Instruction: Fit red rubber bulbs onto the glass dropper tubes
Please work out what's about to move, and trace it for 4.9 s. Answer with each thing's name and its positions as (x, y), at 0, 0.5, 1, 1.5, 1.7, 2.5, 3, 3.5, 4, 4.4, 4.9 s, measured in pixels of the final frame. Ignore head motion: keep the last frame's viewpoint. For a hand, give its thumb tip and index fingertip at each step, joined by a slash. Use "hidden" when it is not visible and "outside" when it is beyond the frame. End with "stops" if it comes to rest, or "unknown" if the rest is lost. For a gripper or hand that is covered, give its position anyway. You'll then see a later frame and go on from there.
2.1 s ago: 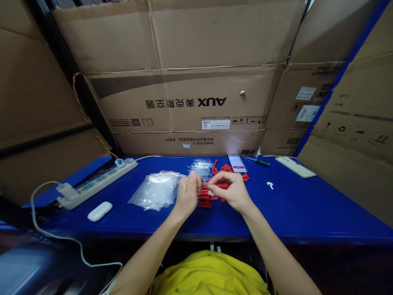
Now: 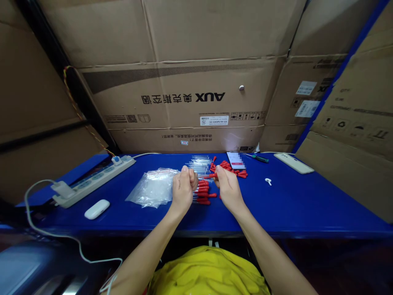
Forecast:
right hand: (217, 166)/(219, 184) (216, 167)/(219, 186) (214, 168)/(219, 185) (218, 167)/(220, 183) (217, 168)/(219, 184) (214, 170)/(215, 185) (213, 170)/(211, 170) (211, 178)/(214, 177) (212, 177)/(213, 176) (208, 181)/(209, 177) (207, 181)/(208, 178)

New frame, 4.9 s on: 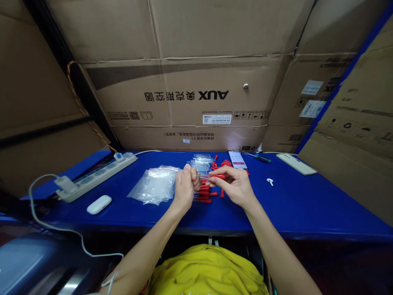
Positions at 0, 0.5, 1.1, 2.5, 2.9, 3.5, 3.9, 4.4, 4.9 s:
red rubber bulb: (217, 176) (220, 175) (219, 166) (216, 173) (214, 174) (213, 174) (214, 174) (218, 168) (226, 163)
glass dropper tube: (203, 178) (204, 178) (206, 168) (209, 176) (208, 177) (208, 177) (208, 177) (210, 172) (213, 170)
left hand: (191, 160)/(190, 181) (190, 166)/(191, 188) (203, 165)/(197, 174) (213, 179)/(211, 187) (212, 179)/(212, 186) (212, 179)/(211, 185) (213, 178)/(213, 184) (209, 172)/(204, 185) (210, 173)/(205, 186)
right hand: (209, 179)/(209, 176) (210, 179)/(210, 177) (223, 164)/(220, 162) (216, 166)/(219, 172) (215, 168)/(218, 171) (213, 169)/(217, 173) (213, 169)/(217, 171) (222, 162)/(220, 164) (219, 163)/(218, 168)

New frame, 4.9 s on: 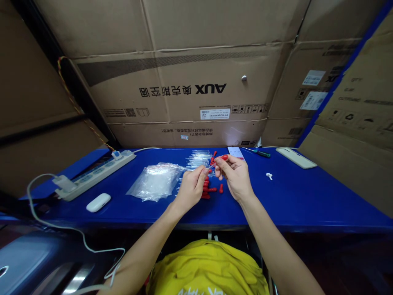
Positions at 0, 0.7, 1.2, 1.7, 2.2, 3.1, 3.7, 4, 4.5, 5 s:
red rubber bulb: (223, 158) (200, 166) (195, 164) (193, 166) (194, 166) (195, 161) (194, 165) (193, 166) (190, 167) (190, 171)
glass dropper tube: (211, 166) (205, 170) (203, 168) (199, 172) (198, 172) (202, 168) (200, 170) (198, 171) (196, 172) (194, 176)
left hand: (208, 169)/(203, 183) (200, 161)/(203, 164) (194, 156)/(198, 163) (191, 160)/(196, 165) (194, 162)/(198, 167) (192, 157)/(196, 157) (193, 158)/(197, 162) (191, 160)/(196, 163) (186, 161)/(191, 163) (188, 167)/(193, 167)
right hand: (216, 158)/(216, 164) (206, 171)/(204, 174) (207, 171)/(205, 175) (202, 173)/(205, 184) (199, 173)/(201, 184) (204, 169)/(205, 180) (201, 172)/(207, 184) (198, 173)/(205, 185) (195, 174)/(202, 188) (194, 178)/(198, 190)

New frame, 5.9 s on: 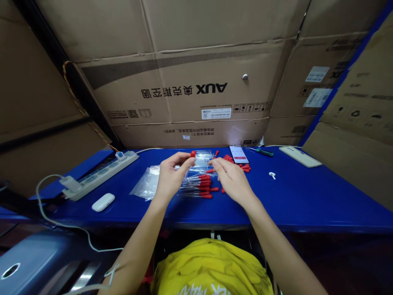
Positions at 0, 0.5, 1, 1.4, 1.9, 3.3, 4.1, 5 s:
red rubber bulb: (192, 154) (204, 174) (205, 175) (205, 175) hidden hidden hidden hidden
glass dropper tube: (183, 163) (193, 176) (194, 176) (194, 176) hidden hidden hidden hidden
red rubber bulb: hidden hidden hidden (230, 171) (224, 164) (211, 175) stops
glass dropper tube: (221, 176) (221, 176) (221, 176) (219, 175) (210, 169) (201, 175) (194, 176) (197, 176)
left hand: (195, 159)/(195, 159) (199, 174)/(206, 173) (193, 167)/(199, 166) (181, 157)/(185, 153) (207, 169)/(209, 161) (204, 176)/(198, 184) (205, 171)/(204, 185) (206, 172)/(206, 183)
right hand: (213, 163)/(208, 169) (230, 169)/(229, 168) (226, 174)/(224, 172) (230, 174)/(227, 175) (222, 163)/(224, 163) (208, 177)/(208, 175) stops

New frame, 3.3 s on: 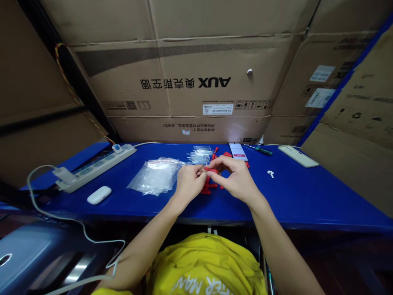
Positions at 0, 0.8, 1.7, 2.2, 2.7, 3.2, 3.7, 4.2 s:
left hand: (204, 172)/(197, 180) (205, 167)/(203, 181) (206, 168)/(205, 179) (207, 169)/(204, 180) (206, 169)/(203, 178) (204, 166)/(203, 176) stops

